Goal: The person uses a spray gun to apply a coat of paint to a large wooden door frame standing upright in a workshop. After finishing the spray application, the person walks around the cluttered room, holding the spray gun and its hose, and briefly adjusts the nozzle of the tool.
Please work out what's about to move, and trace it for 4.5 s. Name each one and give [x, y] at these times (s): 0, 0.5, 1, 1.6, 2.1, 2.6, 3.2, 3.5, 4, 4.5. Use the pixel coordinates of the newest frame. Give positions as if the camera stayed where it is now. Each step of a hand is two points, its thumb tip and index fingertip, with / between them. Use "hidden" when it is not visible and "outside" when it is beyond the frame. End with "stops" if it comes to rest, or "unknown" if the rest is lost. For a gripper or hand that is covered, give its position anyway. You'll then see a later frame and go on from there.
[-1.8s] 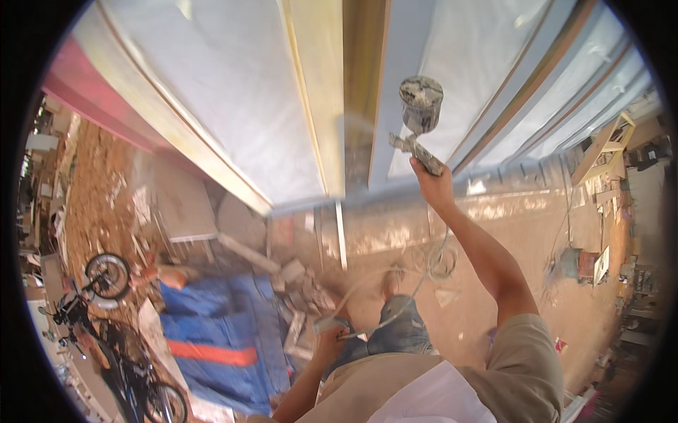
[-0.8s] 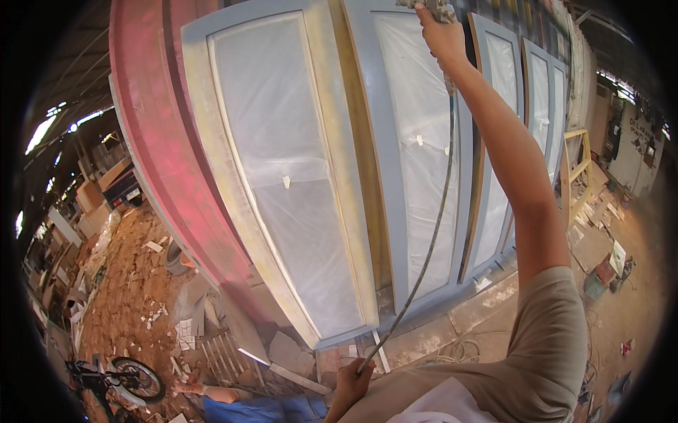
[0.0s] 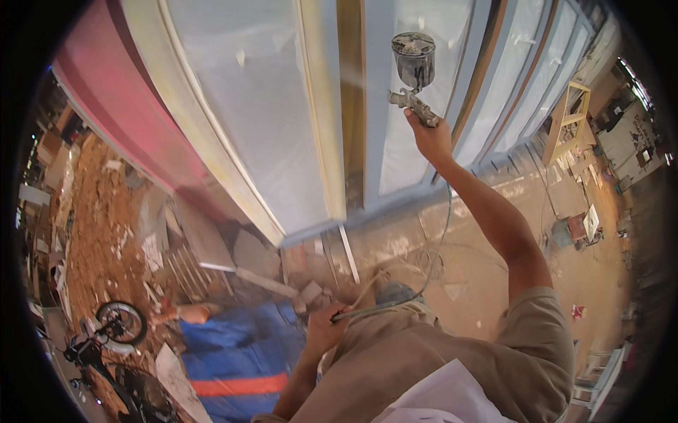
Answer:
metal spray gun with paint cup: [414, 85] [385, 176] [371, 213] [385, 159] outside hidden outside [397, 112] [373, 192] [361, 223]
long grey-green air hose: [428, 279] [417, 265] [416, 285] [410, 271] [425, 260] [414, 197] [414, 259] [402, 290] [373, 306] [379, 307]
left hand: [348, 315]/[346, 310] [385, 324]/[382, 325] [401, 328]/[399, 329] [365, 322]/[362, 322] [340, 310]/[339, 305] [336, 301]/[335, 301] [327, 316]/[327, 310] [328, 333]/[327, 326] [345, 359]/[343, 356] [366, 347]/[365, 349]
right hand: [407, 113]/[413, 117] [383, 193]/[389, 197] [369, 226]/[377, 230] [381, 179]/[386, 180] [426, 30]/[432, 44] unknown

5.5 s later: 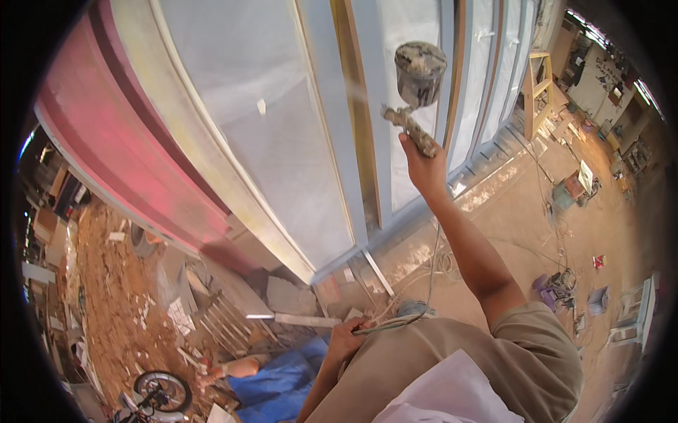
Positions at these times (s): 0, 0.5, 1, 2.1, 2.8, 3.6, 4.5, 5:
metal spray gun with paint cup: [415, 104] outside outside [355, 203] [360, 247] [355, 162] outside outside
long grey-green air hose: [430, 288] [413, 240] [395, 257] [382, 338] [395, 359] [386, 320] [372, 222] [398, 237]
left hand: [370, 329]/[367, 324] [359, 322]/[359, 320] [352, 328]/[351, 326] [369, 376]/[368, 376] [391, 389]/[389, 394] [370, 356]/[366, 355] [350, 316]/[349, 315] [350, 325]/[351, 326]
right hand: [403, 136]/[408, 142] outside outside/[328, 6] [344, 225]/[354, 232] [352, 260]/[360, 265] [339, 192]/[346, 199] outside [272, 9]/[296, 5]

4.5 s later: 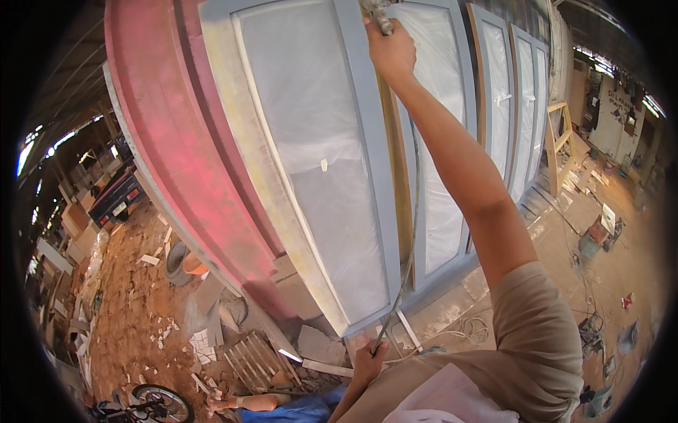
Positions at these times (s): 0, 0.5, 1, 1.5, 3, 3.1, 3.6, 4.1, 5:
metal spray gun with paint cup: [377, 13] [336, 51] [342, 14] [317, 40] [371, 304] [372, 308] [367, 287] [351, 179] outside
long grey-green air hose: [410, 264] [431, 277] [408, 259] [386, 256] [459, 367] [460, 368] [452, 357] [437, 291] [401, 246]
left hand: [385, 344]/[384, 346] [384, 354]/[384, 357] [377, 353]/[377, 356] [372, 362]/[372, 363] [468, 400]/[469, 407] [471, 401]/[472, 407] [458, 397]/[457, 402] [397, 375]/[393, 376] [376, 351]/[374, 351]
right hand: [365, 23]/[379, 32] [343, 89]/[359, 87] [332, 41]/[351, 45] [304, 47]/[314, 64] [373, 315]/[380, 316] [374, 319]/[381, 320] [371, 300]/[377, 300] [358, 203]/[362, 204] outside/[336, 23]

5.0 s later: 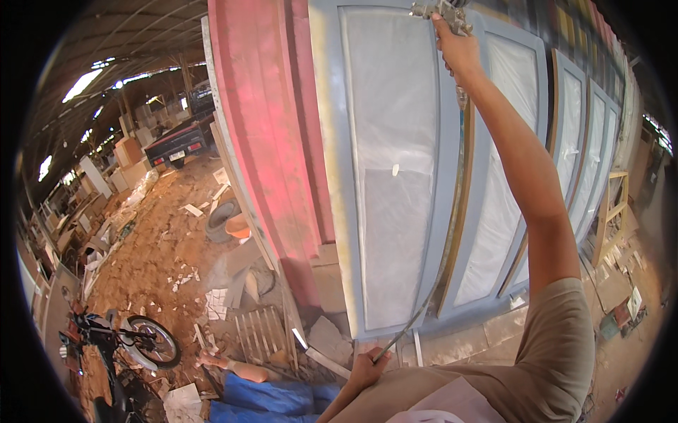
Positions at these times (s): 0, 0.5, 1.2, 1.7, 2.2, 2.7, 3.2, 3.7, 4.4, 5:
metal spray gun with paint cup: [445, 11] [423, 161] [396, 309] [388, 328] [402, 246] [422, 97] [432, 5] [414, 92] [396, 286] [382, 336]
long grey-green air hose: [445, 264] [461, 328] [426, 392] [421, 405] [438, 346] [460, 308] [440, 269] [453, 312] [431, 374] [413, 403]
left hand: [388, 356]/[386, 356] [385, 374]/[381, 374] outside outside [392, 399]/[388, 399] [388, 369]/[387, 367] [389, 363]/[389, 364] [383, 373]/[384, 372] [386, 420]/[383, 419] outside
right hand: [432, 20]/[440, 44] [422, 187]/[431, 201] [392, 323]/[398, 325] [383, 339]/[390, 342] [399, 268]/[403, 270] [418, 125]/[427, 142] [415, 9]/[423, 30] [409, 116]/[416, 132] [393, 302]/[399, 307] [378, 346]/[386, 350]

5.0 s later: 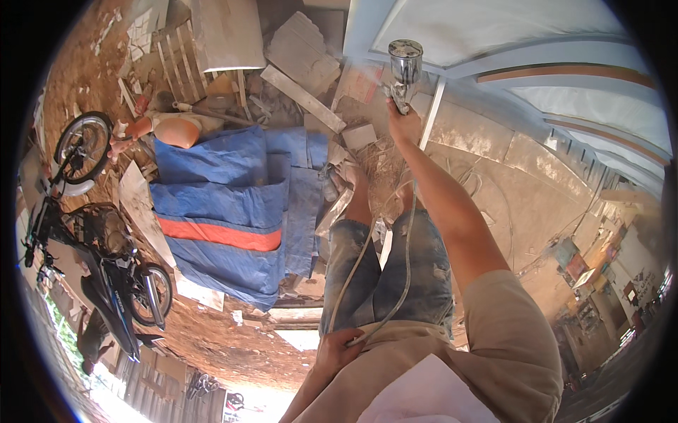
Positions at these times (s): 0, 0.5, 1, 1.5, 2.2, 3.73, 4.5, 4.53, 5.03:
metal spray gun with paint cup: [402, 80] [472, 30] hidden hidden hidden [549, 298] [548, 316] [550, 315] [563, 297]
long grey-green air hose: [408, 264] [437, 269] [541, 302] [618, 318] [562, 342] [525, 345] [567, 309] [568, 307] [562, 268]
left hand: [364, 342]/[362, 334] [364, 338]/[363, 328] [383, 348]/[387, 333] [396, 377]/[396, 359] [392, 375]/[394, 361] [538, 333]/[539, 323] [575, 304]/[571, 298] [576, 302]/[572, 295] [574, 248]/[570, 239]
right hand: [388, 99]/[398, 106] [449, 63]/[449, 72] unknown

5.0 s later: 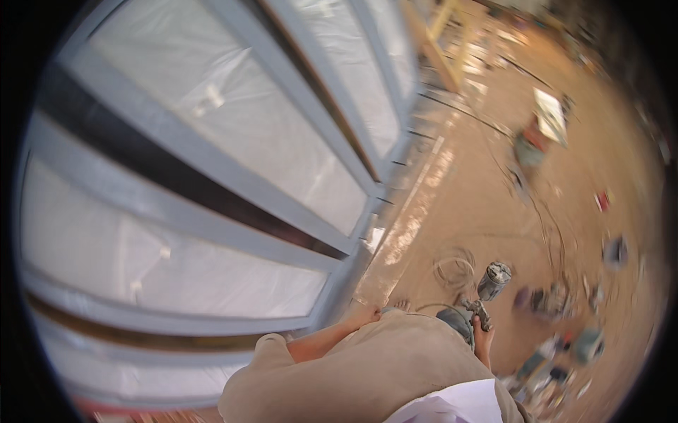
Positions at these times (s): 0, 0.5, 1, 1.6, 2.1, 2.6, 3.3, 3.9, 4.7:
metal spray gun with paint cup: [486, 296] [461, 197] [414, 214] [496, 180] [491, 144] [537, 164] [583, 182] [580, 175] outside
long grey-green air hose: [434, 306] [453, 268] [463, 268] [481, 253] [515, 240] [535, 268] [551, 267] [560, 265] [493, 136]
left hand: [381, 315]/[378, 312] [442, 355]/[440, 352] [465, 348]/[461, 350] [483, 279]/[477, 279] [497, 302]/[493, 299] [498, 246]/[500, 245] [554, 230]/[558, 230] [553, 226]/[556, 226] [488, 199]/[480, 204]
right hand: [474, 316]/[473, 319] [473, 215]/[469, 217] [439, 230]/[438, 237] [507, 203]/[501, 209] [498, 180]/[491, 177] [531, 196]/[525, 199] [567, 205]/[561, 206] [571, 202]/[564, 199] outside

